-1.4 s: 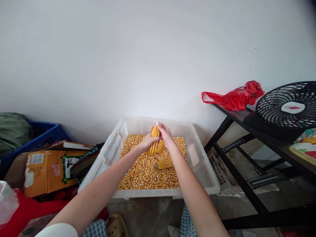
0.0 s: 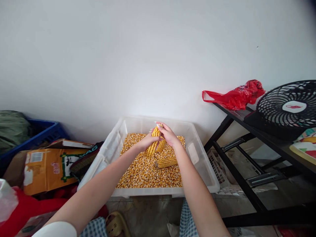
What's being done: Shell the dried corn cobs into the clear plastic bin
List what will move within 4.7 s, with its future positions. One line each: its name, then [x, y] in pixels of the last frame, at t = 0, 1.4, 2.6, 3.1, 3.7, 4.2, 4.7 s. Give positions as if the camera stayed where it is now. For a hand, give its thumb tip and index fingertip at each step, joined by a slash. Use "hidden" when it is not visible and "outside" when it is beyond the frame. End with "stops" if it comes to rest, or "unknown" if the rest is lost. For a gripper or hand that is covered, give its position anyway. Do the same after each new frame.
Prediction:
partly shelled corn cob: [155, 139] [153, 137] [158, 133] [158, 131] [157, 132] [163, 127] [161, 128]
right hand: [158, 126]/[155, 123] [163, 121]/[156, 118] [159, 125]/[165, 117] [158, 127]/[165, 117] [157, 130]/[165, 118] [166, 122]/[174, 115] [162, 126]/[175, 117]

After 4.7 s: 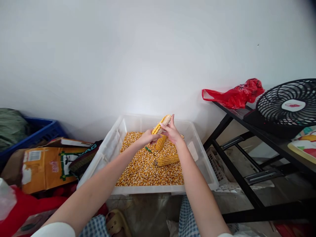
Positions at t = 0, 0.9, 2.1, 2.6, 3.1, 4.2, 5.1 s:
partly shelled corn cob: [160, 126] [159, 125] [159, 125] [155, 126] [148, 121] [149, 133] [148, 133]
left hand: [162, 136]/[160, 136] [162, 135]/[160, 134] [161, 139]/[160, 137] [153, 123]/[159, 130] [145, 117]/[150, 121] unknown
right hand: [162, 124]/[174, 115] [156, 127]/[170, 117] [157, 131]/[167, 117] [154, 126]/[162, 117] [146, 132]/[145, 129] [147, 145]/[146, 145] [146, 148]/[145, 145]

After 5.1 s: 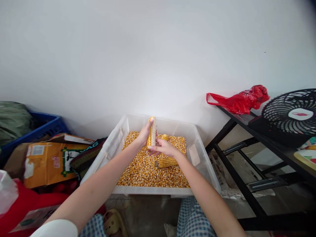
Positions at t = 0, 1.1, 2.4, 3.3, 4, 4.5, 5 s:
partly shelled corn cob: [152, 134] [151, 135] [153, 135] [164, 132] [174, 139] stops
left hand: [152, 119]/[156, 127] [155, 121]/[156, 127] [153, 120]/[158, 126] [165, 127]/[166, 125] [168, 151]/[168, 143] [172, 152]/[173, 148] [174, 154]/[176, 150]
right hand: [150, 149]/[148, 145] [150, 150]/[149, 147] [151, 145]/[150, 144] [171, 127]/[162, 129] [192, 128]/[182, 132] [189, 127]/[178, 133] [188, 125]/[179, 132]

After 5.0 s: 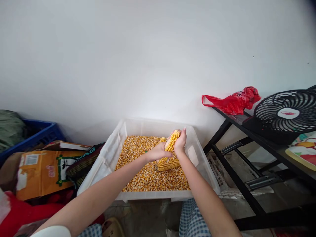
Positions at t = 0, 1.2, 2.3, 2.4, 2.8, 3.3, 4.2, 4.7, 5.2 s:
partly shelled corn cob: [172, 142] [173, 142] [166, 140] [166, 140] [167, 138] [167, 138] [165, 138] [170, 140] [169, 143]
left hand: [172, 157]/[175, 153] [171, 155]/[171, 148] [167, 153]/[169, 148] [168, 153]/[169, 149] [169, 151]/[169, 146] unknown
right hand: [185, 128]/[177, 135] [187, 127]/[178, 132] [171, 130]/[170, 129] [170, 131]/[169, 129] [175, 128]/[170, 125] [182, 126]/[171, 125] [171, 131]/[170, 123] [184, 129]/[179, 133] [176, 127]/[174, 129]

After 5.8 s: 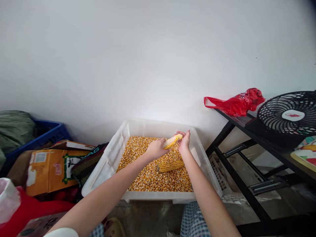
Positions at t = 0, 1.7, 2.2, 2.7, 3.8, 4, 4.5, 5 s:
partly shelled corn cob: [171, 142] [164, 139] [153, 132] [166, 126] [174, 140] [176, 140] [170, 137] [170, 135]
left hand: [170, 150]/[165, 144] [167, 141]/[170, 140] [150, 124]/[156, 127] [163, 134]/[166, 128] [170, 156]/[171, 148] [175, 157]/[178, 152] [173, 154]/[170, 141] [171, 154]/[173, 144]
right hand: [189, 130]/[179, 132] [174, 129]/[166, 133] [161, 136]/[157, 140] [169, 131]/[163, 132] [188, 129]/[176, 132] [190, 128]/[180, 133] [176, 129]/[169, 134] [182, 126]/[174, 130]

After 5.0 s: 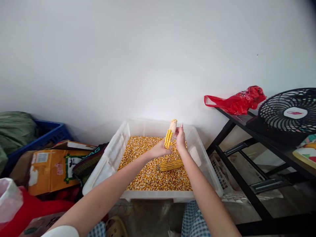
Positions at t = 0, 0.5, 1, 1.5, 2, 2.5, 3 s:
partly shelled corn cob: [170, 134] [173, 137] [170, 136] [160, 127] [154, 135] [150, 136] [151, 138]
left hand: [171, 153]/[173, 143] [173, 155]/[173, 144] [169, 151]/[168, 143] [154, 125]/[156, 128] [150, 122]/[154, 128] unknown
right hand: [182, 125]/[174, 130] [182, 128]/[175, 134] [185, 125]/[180, 126] [171, 131]/[173, 126] [151, 144]/[152, 143] [151, 147]/[152, 147] [150, 149]/[150, 150]

